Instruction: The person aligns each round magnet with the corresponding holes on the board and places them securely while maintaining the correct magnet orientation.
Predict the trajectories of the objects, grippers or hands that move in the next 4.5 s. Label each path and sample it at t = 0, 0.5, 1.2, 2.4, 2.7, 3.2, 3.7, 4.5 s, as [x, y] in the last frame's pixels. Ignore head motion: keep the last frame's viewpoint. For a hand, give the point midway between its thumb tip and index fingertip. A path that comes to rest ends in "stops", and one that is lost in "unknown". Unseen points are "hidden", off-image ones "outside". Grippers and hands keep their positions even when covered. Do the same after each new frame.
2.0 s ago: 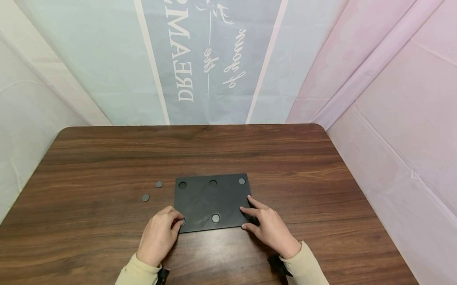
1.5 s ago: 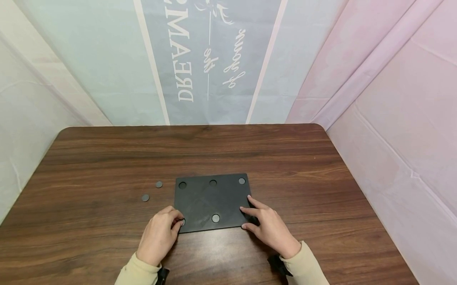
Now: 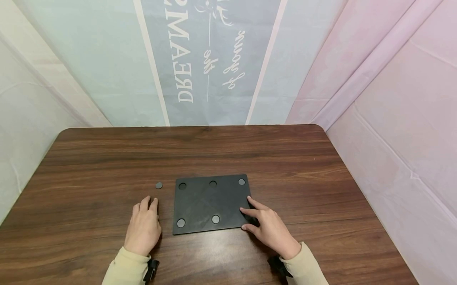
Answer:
left hand: [156, 210] [160, 213] [162, 214] [175, 199] [179, 193] [180, 188] [183, 186] [187, 187]

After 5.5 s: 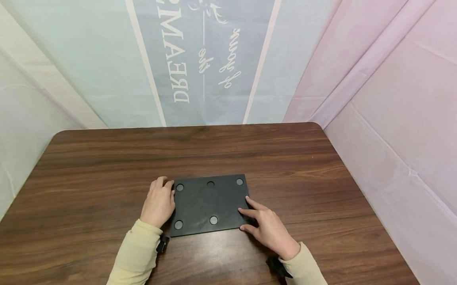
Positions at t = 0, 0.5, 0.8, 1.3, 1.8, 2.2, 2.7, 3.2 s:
round gray magnet: hidden hidden hidden hidden [173, 190] [181, 188] [195, 185] [205, 183]
left hand: [175, 188] [165, 195] [166, 197] [169, 198] [175, 191] [183, 189] [198, 187] [204, 185]

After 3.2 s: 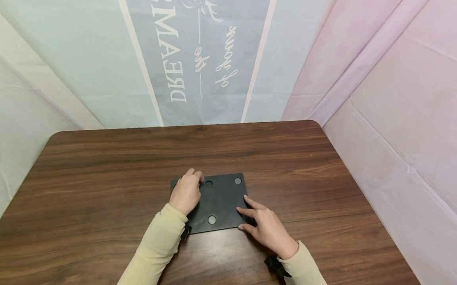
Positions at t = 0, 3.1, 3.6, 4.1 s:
left hand: [202, 185] [211, 189] [213, 193] [207, 194]

